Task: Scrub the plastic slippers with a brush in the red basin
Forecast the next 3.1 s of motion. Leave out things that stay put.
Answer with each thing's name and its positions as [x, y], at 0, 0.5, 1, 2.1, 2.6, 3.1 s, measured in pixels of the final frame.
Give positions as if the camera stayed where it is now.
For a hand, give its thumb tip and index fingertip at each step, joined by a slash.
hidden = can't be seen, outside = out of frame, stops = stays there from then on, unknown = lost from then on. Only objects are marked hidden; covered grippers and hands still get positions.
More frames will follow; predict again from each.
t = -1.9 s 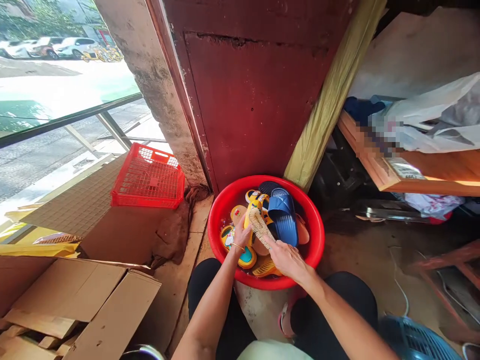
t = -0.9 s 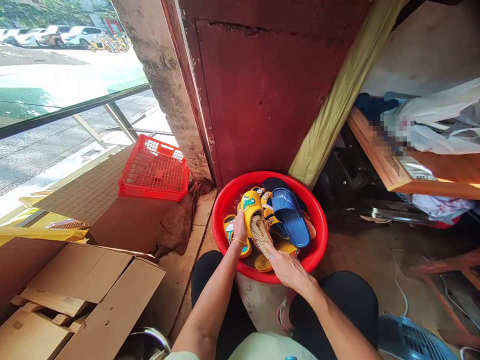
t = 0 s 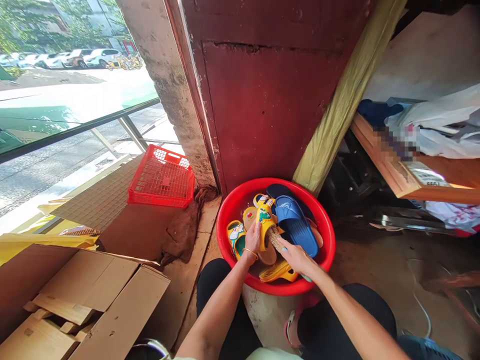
scrub brush: [281, 245] [278, 255] [283, 258] [281, 256] [290, 243] [303, 215]
yellow child's slipper with green cartoon: [265, 223] [265, 228] [268, 229] [263, 229] [251, 223] [242, 217]
blue slide slipper: [295, 225] [295, 225] [295, 225] [295, 225] [295, 225] [320, 211]
left hand: [262, 222]/[264, 220] [259, 220]/[264, 220] [269, 228]/[265, 222] [263, 223]/[264, 222] unknown
right hand: [283, 253]/[276, 240] [288, 266]/[277, 254] [289, 269]/[278, 258] [300, 272]/[283, 262] [306, 260]/[295, 249] [309, 233]/[304, 221]

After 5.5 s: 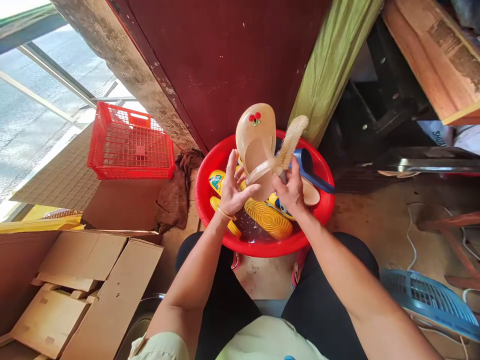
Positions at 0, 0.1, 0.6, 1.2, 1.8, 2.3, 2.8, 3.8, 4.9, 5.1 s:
scrub brush: [289, 146] [291, 147] [285, 172] [258, 214] [258, 210] [271, 180] [259, 196] [262, 193] [271, 189] [257, 198]
beige clog with cherry decoration: [257, 150] [259, 162] [244, 174] [233, 172] [237, 172] [257, 178] [258, 191] stops
left hand: [255, 185]/[237, 152] [238, 172]/[240, 158] [239, 173]/[240, 165] [232, 170]/[233, 164] [242, 175]/[237, 165] [260, 201]/[246, 171] [250, 218]/[243, 192] [251, 220]/[246, 201] [251, 212]/[245, 197] unknown
right hand: [274, 177]/[290, 156] [275, 178]/[288, 159] [287, 198]/[288, 180] [266, 225]/[254, 208] [266, 217]/[256, 207] [287, 200]/[277, 185] [277, 211]/[265, 197] [271, 213]/[262, 198] [275, 208]/[273, 193] [273, 216]/[264, 201]

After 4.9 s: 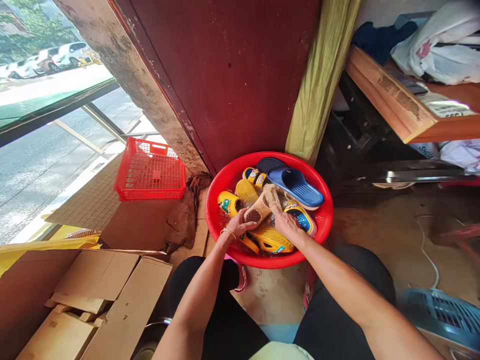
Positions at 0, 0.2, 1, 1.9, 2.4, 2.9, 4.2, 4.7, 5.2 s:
scrub brush: [274, 203] [261, 212] [264, 204] [280, 187] [293, 164] [272, 170] [284, 177] [281, 185] [261, 223]
beige clog with cherry decoration: [259, 208] [259, 207] [258, 203] [245, 194] [273, 174] [273, 185] [269, 183] [269, 185] [272, 194]
yellow child's slipper with blue insole: [300, 217] [300, 217] [300, 217] [300, 217] [300, 217] [300, 217] [285, 215] [256, 206] [255, 209]
right hand: [279, 221]/[275, 207] [277, 228]/[268, 214] [275, 223]/[268, 209] [281, 205]/[282, 188] [287, 191]/[295, 171] [284, 196]/[280, 177] [286, 198]/[288, 180] [284, 206]/[285, 191] [278, 241]/[268, 225]

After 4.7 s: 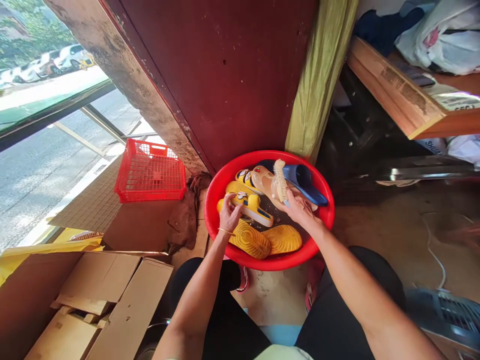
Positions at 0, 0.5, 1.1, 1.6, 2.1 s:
scrub brush: [281, 184] [261, 224] [268, 223] [261, 223] [256, 228]
yellow child's slipper with blue insole: [253, 208] [252, 211] [252, 214] [254, 210] [237, 200]
right hand: [284, 206]/[286, 190] [279, 242]/[268, 225] [266, 223]/[258, 216] [271, 229]/[262, 221] [275, 245]/[260, 232]

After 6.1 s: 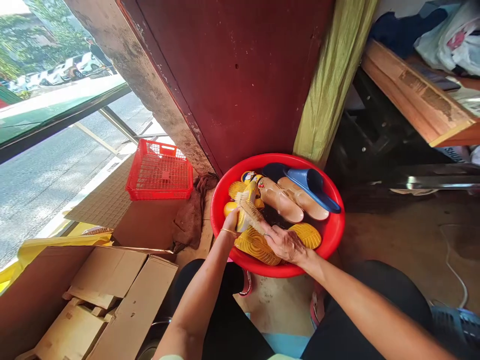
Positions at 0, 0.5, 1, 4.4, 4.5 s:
scrub brush: [256, 218] [265, 205] [275, 191] [282, 188] [279, 189]
yellow child's slipper with blue insole: [247, 205] [255, 211] [259, 216] [279, 178] [279, 178]
yellow child's slipper with teal insole: [258, 246] [258, 246] [258, 246] [266, 203] [265, 205]
left hand: [246, 206]/[250, 210] [250, 206]/[252, 208] [256, 209]/[260, 212] [264, 213]/[261, 203] [265, 214]/[261, 204]

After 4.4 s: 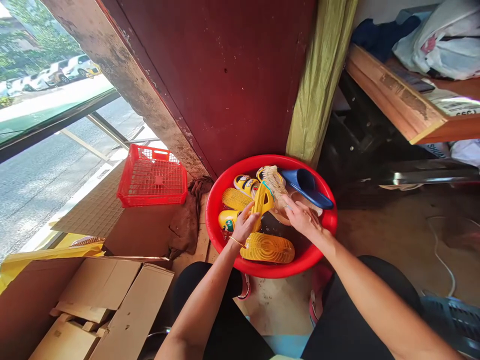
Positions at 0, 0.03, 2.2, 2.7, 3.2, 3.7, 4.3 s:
scrub brush: [276, 188] [273, 189] [252, 222] [263, 198] [273, 194] [292, 186] [300, 175]
yellow child's slipper with teal insole: [260, 203] [259, 205] hidden hidden [254, 210] [265, 212] [274, 187]
right hand: [287, 211]/[281, 196] [284, 212]/[278, 198] [271, 242]/[258, 225] [276, 222]/[267, 207] [286, 215]/[277, 201] [301, 206]/[296, 191] [298, 201]/[304, 182]

